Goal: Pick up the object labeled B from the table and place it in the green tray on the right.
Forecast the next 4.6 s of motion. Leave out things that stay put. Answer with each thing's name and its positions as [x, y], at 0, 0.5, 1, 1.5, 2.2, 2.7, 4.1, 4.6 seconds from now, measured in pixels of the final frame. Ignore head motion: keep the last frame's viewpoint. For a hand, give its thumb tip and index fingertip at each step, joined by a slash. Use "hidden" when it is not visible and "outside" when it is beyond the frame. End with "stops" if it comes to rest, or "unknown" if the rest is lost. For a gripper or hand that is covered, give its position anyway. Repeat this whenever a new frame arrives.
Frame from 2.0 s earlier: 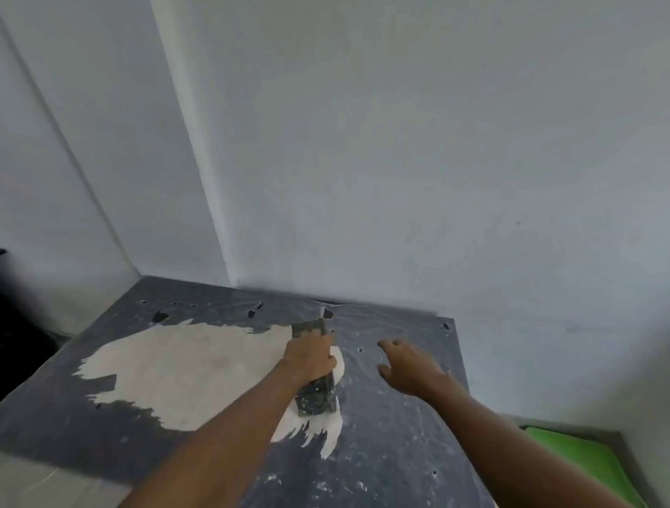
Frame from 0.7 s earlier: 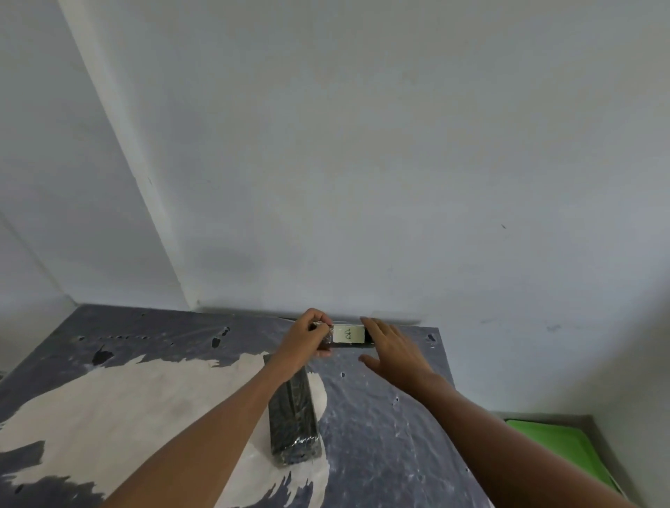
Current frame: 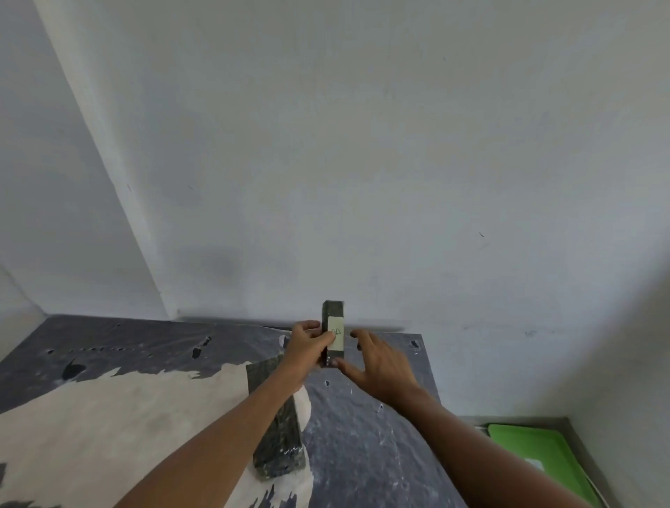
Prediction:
small black box labeled B: [333, 332] [341, 353] [415, 397] [642, 494] outside [631, 462] [532, 454] [521, 443]
left hand: [333, 334]/[321, 326] [342, 342]/[343, 331] [401, 387]/[403, 381] [567, 461]/[558, 466] [609, 462]/[604, 457] [590, 457]/[586, 451] [510, 470]/[504, 451] [508, 465]/[498, 448]
right hand: [335, 360]/[352, 335] [358, 362]/[353, 338] [427, 412]/[422, 385] outside/[635, 471] outside [638, 470]/[626, 453] [537, 460]/[533, 449] [529, 449]/[524, 434]

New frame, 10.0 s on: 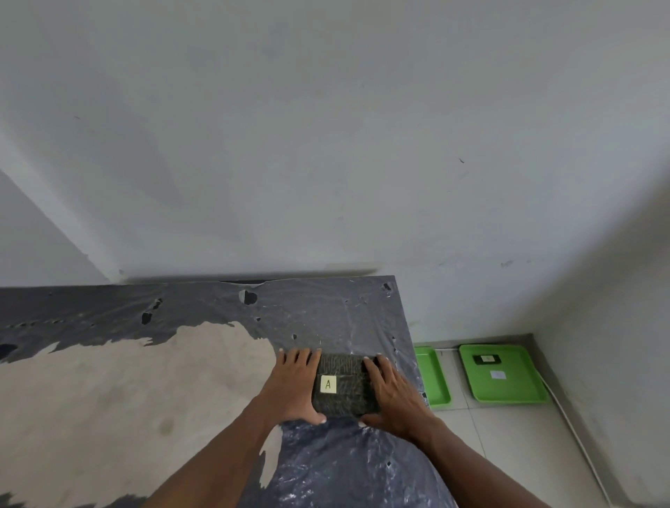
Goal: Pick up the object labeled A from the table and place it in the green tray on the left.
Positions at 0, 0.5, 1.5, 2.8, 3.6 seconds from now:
large black plastic-wrapped box labeled A: [337, 384] [423, 358] [504, 370] [409, 381] [399, 361]
left hand: [327, 418]/[319, 352] [432, 396]/[411, 329] [534, 405]/[509, 341] [422, 400]/[413, 364] [408, 375]/[402, 348]
right hand: [357, 421]/[367, 357] [458, 393]/[459, 328] [552, 398]/[559, 337] [442, 414]/[445, 384] [436, 410]/[433, 391]

